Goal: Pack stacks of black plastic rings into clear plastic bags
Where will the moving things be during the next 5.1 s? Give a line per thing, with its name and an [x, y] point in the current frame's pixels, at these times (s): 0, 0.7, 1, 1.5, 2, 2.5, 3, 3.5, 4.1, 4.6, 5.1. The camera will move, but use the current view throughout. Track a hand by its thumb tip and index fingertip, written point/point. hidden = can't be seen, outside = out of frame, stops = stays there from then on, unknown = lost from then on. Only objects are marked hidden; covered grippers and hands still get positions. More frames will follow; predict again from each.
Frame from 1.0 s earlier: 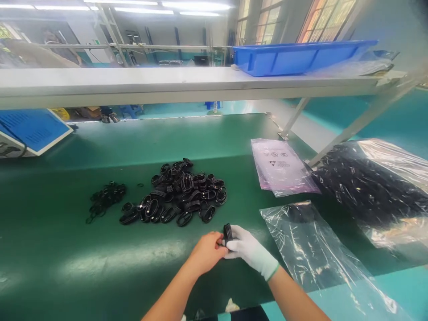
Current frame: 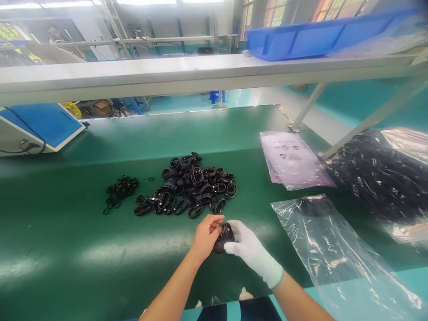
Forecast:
stack of black rings: [226, 235] [236, 232] [235, 233] [234, 233] [233, 232] [233, 234] [232, 235] [231, 234] stops
left hand: [219, 230]/[225, 218] [227, 250]/[226, 222] [235, 251]/[231, 223] [234, 252]/[230, 222] [212, 218]/[219, 216] [216, 251]/[219, 226] [225, 251]/[227, 226] [227, 253]/[226, 223] [197, 202]/[197, 196] [193, 241]/[204, 234] [219, 254]/[220, 224]
right hand: [227, 247]/[225, 225] [239, 239]/[235, 226] [239, 237]/[232, 228] [236, 237]/[233, 230] [235, 236]/[234, 233] [235, 236]/[233, 231] [235, 237]/[233, 230] [231, 239]/[233, 228] stops

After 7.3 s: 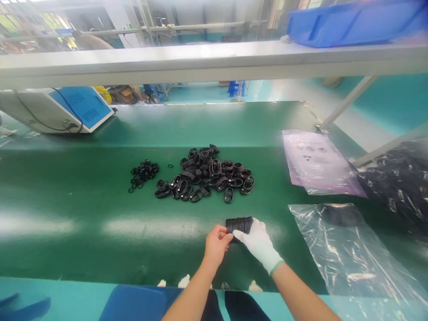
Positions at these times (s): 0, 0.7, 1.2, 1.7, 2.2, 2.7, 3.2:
stack of black rings: [239, 226] [238, 227] [237, 226] [237, 225] [236, 224] [322, 296] outside
left hand: [232, 236]/[228, 235] [227, 243]/[230, 218] [228, 242]/[229, 219] [226, 238]/[230, 219] [225, 235]/[229, 218] [270, 247]/[271, 229] outside

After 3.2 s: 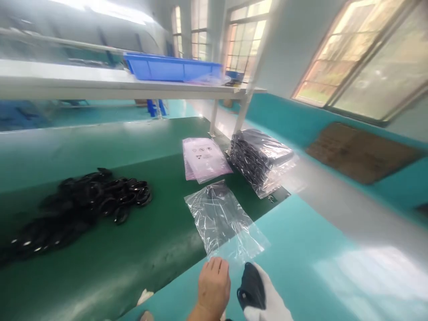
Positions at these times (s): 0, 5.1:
stack of black rings: [251, 287] [193, 204]
clear plastic bag: [223, 225] [211, 219]
right hand: [253, 307]/[255, 266] [192, 208]/[187, 205]

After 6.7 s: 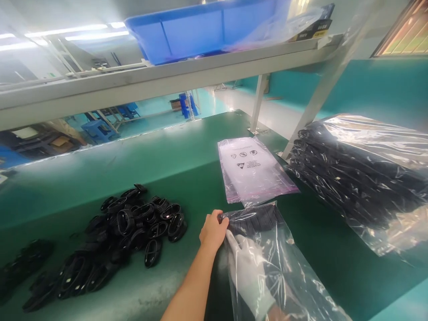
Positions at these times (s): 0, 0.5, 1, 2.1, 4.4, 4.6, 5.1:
stack of black rings: [237, 237] [250, 247] [248, 246] [245, 246] hidden hidden hidden
stack of black rings: hidden hidden hidden hidden [157, 311] [169, 306] outside
clear plastic bag: [269, 269] [272, 265] [272, 257] [263, 258] outside stops
left hand: [225, 218]/[222, 214] [227, 212]/[229, 207] [242, 214]/[245, 209] [229, 224]/[227, 204] outside/[146, 313] outside/[135, 310] outside/[133, 318]
right hand: [237, 252]/[227, 231] [249, 246]/[247, 239] [245, 246]/[248, 234] [244, 248]/[244, 228] [166, 315]/[163, 289] outside/[171, 286] outside/[133, 319]

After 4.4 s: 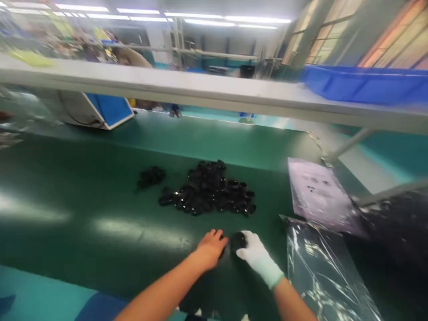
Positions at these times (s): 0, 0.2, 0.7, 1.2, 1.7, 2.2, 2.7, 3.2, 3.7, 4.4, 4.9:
stack of black rings: [237, 243] [241, 245] [232, 250] [241, 249] [233, 248] [234, 249] [234, 249] [235, 251] [232, 249] stops
left hand: [217, 257]/[230, 239] [214, 255]/[224, 234] [235, 271]/[237, 236] [225, 256]/[227, 228] [227, 262]/[229, 234] [229, 258]/[230, 234] [212, 231]/[218, 229] [218, 265]/[228, 244] [224, 266]/[227, 237] [224, 267]/[228, 238] [201, 212]/[203, 205]
right hand: [246, 248]/[242, 234] [247, 258]/[242, 235] [234, 254]/[230, 237] [239, 248]/[239, 239] [235, 248]/[238, 237] stops

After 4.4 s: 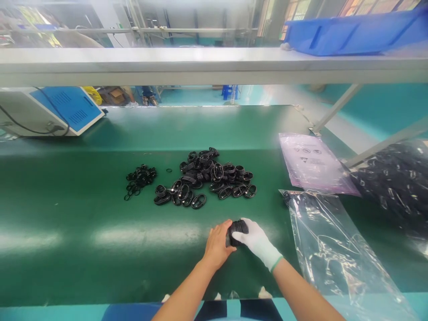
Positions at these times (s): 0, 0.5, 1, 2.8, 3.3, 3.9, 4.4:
left hand: [233, 250]/[232, 223] [201, 204]/[202, 197] [217, 251]/[219, 223] unknown

